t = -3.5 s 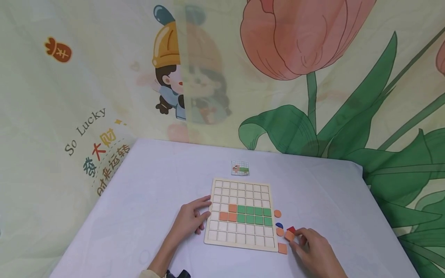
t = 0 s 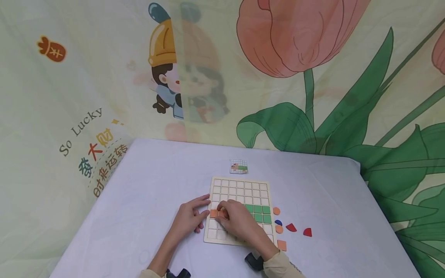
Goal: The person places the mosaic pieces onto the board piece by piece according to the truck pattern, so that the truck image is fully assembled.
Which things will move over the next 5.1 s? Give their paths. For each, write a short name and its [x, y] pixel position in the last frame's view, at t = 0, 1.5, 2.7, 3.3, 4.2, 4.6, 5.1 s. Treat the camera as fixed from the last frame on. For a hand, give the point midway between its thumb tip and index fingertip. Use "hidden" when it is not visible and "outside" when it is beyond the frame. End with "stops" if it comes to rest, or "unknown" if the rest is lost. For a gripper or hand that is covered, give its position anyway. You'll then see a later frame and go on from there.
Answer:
orange square tile: [282, 245] hidden [281, 246] [282, 244] [265, 225] [254, 216] [245, 207]
right hand: [215, 215] [260, 228] [281, 250] [282, 249] [264, 229] [254, 220] [244, 211]

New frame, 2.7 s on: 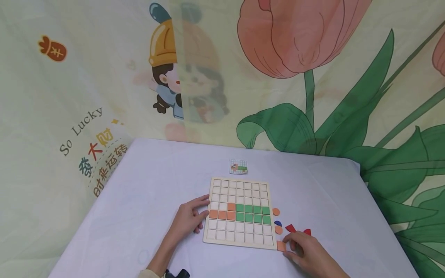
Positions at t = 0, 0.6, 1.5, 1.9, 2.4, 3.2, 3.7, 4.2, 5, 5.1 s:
orange square tile: [281, 246] [281, 245] [264, 226] [254, 217] [245, 208] [235, 199] [233, 199] stops
right hand: [281, 251] [282, 250] [264, 230] [254, 221] [244, 211] [235, 202] [232, 201] [232, 201] [243, 199] [248, 200]

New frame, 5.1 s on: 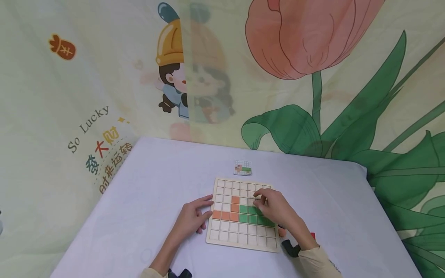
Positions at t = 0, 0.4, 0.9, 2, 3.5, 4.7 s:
red quarter-circle tile: hidden hidden hidden [294, 229] [294, 224] [271, 209]
right hand: [252, 201] [273, 210] [284, 219] [292, 234] [296, 232] [271, 215]

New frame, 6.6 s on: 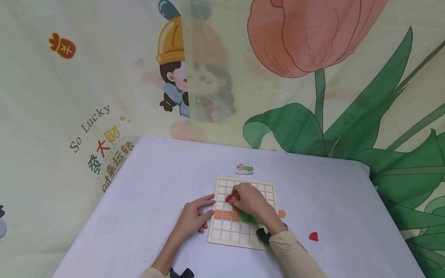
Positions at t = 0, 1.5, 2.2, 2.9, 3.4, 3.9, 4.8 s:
red quarter-circle tile: [314, 236] hidden hidden [314, 235] [314, 236] [313, 234] [286, 223]
right hand: [230, 201] [257, 207] [297, 225] [314, 239] [314, 239] [314, 239] [287, 229]

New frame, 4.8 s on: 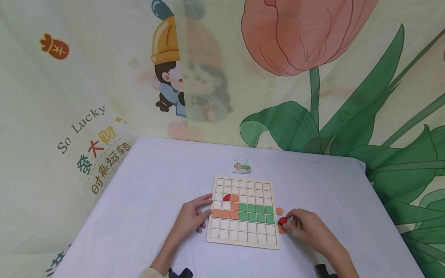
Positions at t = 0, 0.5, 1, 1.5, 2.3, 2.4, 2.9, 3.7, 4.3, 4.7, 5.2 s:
red quarter-circle tile: [283, 221] [262, 210] [237, 205] [222, 204] [217, 204] stops
right hand: [284, 227] [262, 215] [238, 209] [222, 207] [217, 207] [218, 206] [235, 208] [280, 223] [283, 225] stops

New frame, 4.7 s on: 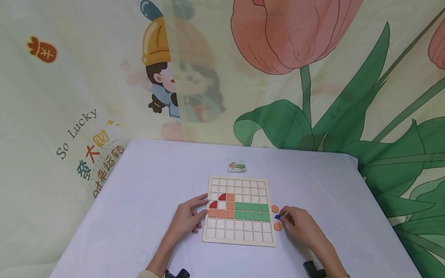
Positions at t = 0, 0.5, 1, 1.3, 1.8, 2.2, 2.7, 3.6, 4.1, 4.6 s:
blue semicircle tile: [277, 217] [279, 217] [265, 211] [250, 210] [236, 207] [226, 206] [221, 205] stops
right hand: [278, 221] [279, 221] [266, 215] [250, 214] [236, 210] [225, 210] [220, 207] [237, 209] [269, 208] [275, 211]

